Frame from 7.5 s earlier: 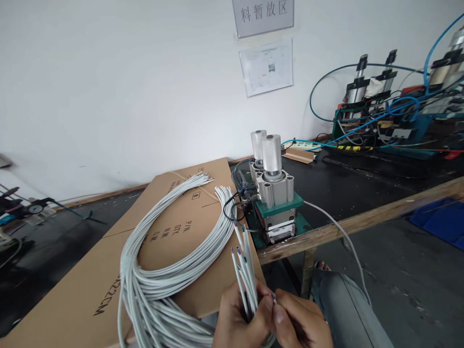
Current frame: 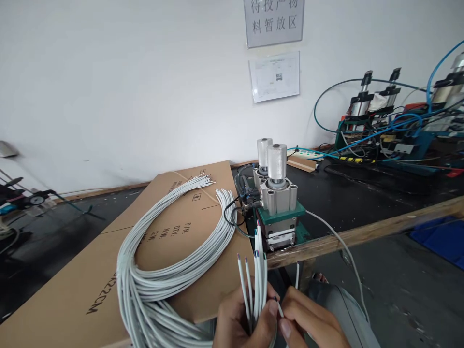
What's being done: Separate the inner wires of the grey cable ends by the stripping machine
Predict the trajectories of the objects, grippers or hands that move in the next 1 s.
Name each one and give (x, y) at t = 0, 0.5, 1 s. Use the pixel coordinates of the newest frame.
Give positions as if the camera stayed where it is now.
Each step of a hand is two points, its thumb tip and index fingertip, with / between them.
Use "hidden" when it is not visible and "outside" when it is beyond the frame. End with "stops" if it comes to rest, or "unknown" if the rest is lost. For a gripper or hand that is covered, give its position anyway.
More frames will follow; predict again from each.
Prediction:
bunch of grey cables: hidden (257, 295) (263, 307)

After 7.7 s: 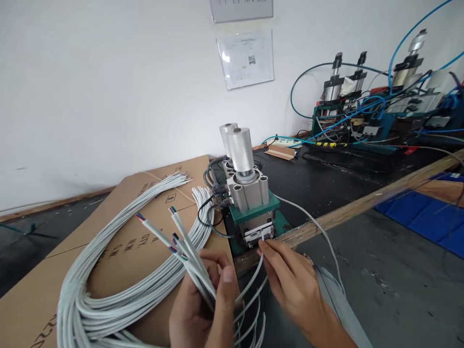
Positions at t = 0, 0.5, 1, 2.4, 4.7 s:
bunch of grey cables: (199, 274) (201, 274) (203, 274) (209, 278) hidden

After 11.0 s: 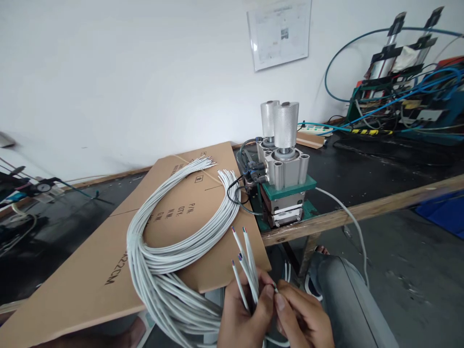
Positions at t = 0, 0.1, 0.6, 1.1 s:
bunch of grey cables: (251, 278) (251, 279) (253, 276) (263, 282)
left hand: (279, 281)/(268, 288) (279, 281)/(268, 289) (279, 293)/(268, 297) (288, 286)/(279, 297)
right hand: (275, 294)/(276, 326) (276, 295)/(278, 327) (274, 305)/(278, 331) (289, 305)/(280, 295)

